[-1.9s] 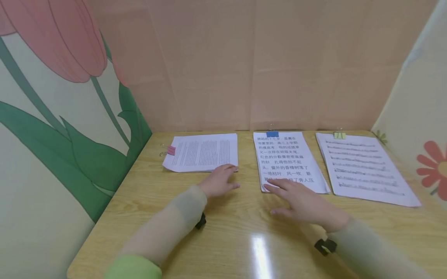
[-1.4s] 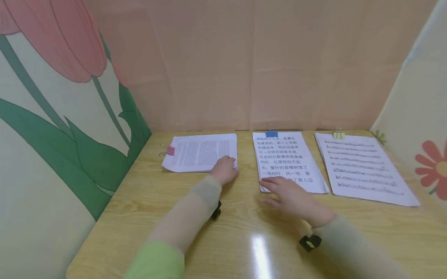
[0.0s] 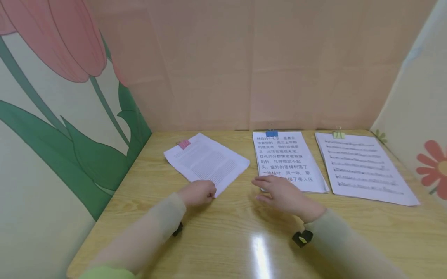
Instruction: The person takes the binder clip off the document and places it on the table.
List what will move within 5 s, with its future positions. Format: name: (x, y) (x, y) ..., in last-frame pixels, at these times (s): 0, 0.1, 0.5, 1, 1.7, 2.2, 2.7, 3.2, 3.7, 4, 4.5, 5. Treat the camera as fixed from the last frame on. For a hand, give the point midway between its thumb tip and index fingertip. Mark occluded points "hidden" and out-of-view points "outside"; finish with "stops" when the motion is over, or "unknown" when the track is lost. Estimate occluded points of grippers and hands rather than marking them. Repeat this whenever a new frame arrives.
small-print paper document: (207, 162) (208, 164) (207, 177) (207, 179) (216, 187) (217, 190) (217, 191) (217, 192) (216, 192) (216, 191) (226, 189) (250, 193)
pink binder clip: (184, 143) (187, 143) (195, 148) (196, 150) (209, 154) (211, 155) (214, 155) (214, 155) (212, 156) (211, 151) (220, 143) (246, 141)
left hand: (219, 200) (216, 202) (200, 218) (198, 226) (197, 163) (197, 154) (202, 154) (203, 155) (201, 154) (200, 151) (206, 145) (229, 142)
right hand: (262, 190) (262, 191) (254, 206) (252, 215) (254, 238) (254, 243) (253, 247) (253, 244) (254, 244) (256, 246) (267, 209) (275, 179)

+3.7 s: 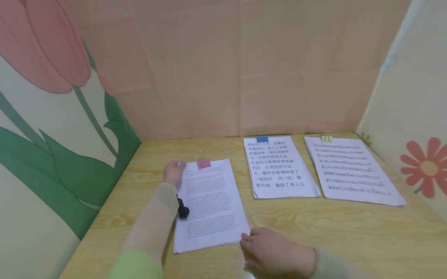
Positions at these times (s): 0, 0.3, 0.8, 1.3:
small-print paper document: (209, 201) (209, 199) (219, 197) (243, 201)
pink binder clip: (203, 164) (203, 159) (211, 150) (238, 148)
left hand: (192, 162) (191, 159) (197, 153) (220, 149)
right hand: (249, 254) (251, 255) (261, 217) (268, 186)

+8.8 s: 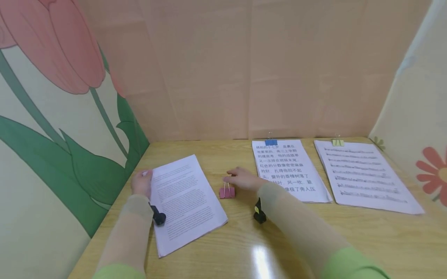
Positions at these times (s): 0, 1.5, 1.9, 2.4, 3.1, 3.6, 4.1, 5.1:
small-print paper document: hidden (183, 203) (180, 201) (182, 195) (177, 184) (172, 180) (166, 176) (168, 171)

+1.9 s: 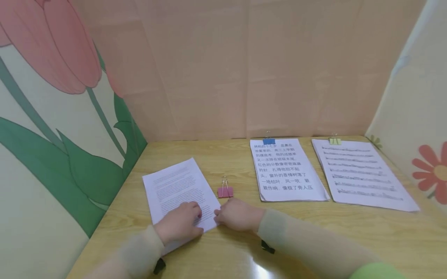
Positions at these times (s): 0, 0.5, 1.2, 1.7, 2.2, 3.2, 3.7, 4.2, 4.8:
small-print paper document: (178, 201) (181, 194) (175, 184) (170, 180) (164, 176) (166, 171) stops
large-print Chinese document: (286, 168) (286, 168) (286, 168) (286, 168) (286, 168) (287, 168) (287, 168) (281, 176) (277, 184)
blue binder clip: (269, 141) (269, 141) (269, 141) (269, 141) (269, 141) (269, 141) (272, 140) (266, 146) (262, 152)
left hand: (208, 222) (207, 227) (191, 219) (182, 211) (175, 206) (171, 202) (178, 197) (179, 197) (198, 185)
right hand: (225, 222) (224, 222) (208, 222) (202, 218) (227, 207) (313, 186) (313, 189) (308, 199) (306, 209)

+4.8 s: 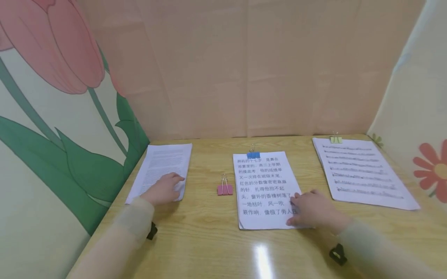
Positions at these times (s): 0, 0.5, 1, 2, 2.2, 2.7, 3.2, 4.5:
pink binder clip: (225, 189) (218, 183) (209, 175) (193, 175) stops
large-print Chinese document: (268, 188) (264, 193) (263, 198) (261, 202) (261, 202) (262, 202) (262, 202) hidden
blue binder clip: (253, 155) (250, 159) (250, 162) (248, 165) (247, 165) (247, 165) (248, 163) hidden
left hand: (191, 187) (240, 195) (221, 187) (235, 172) (239, 166) (241, 164) (241, 163) unknown
right hand: (297, 214) (295, 220) (292, 228) (290, 232) (290, 232) unknown

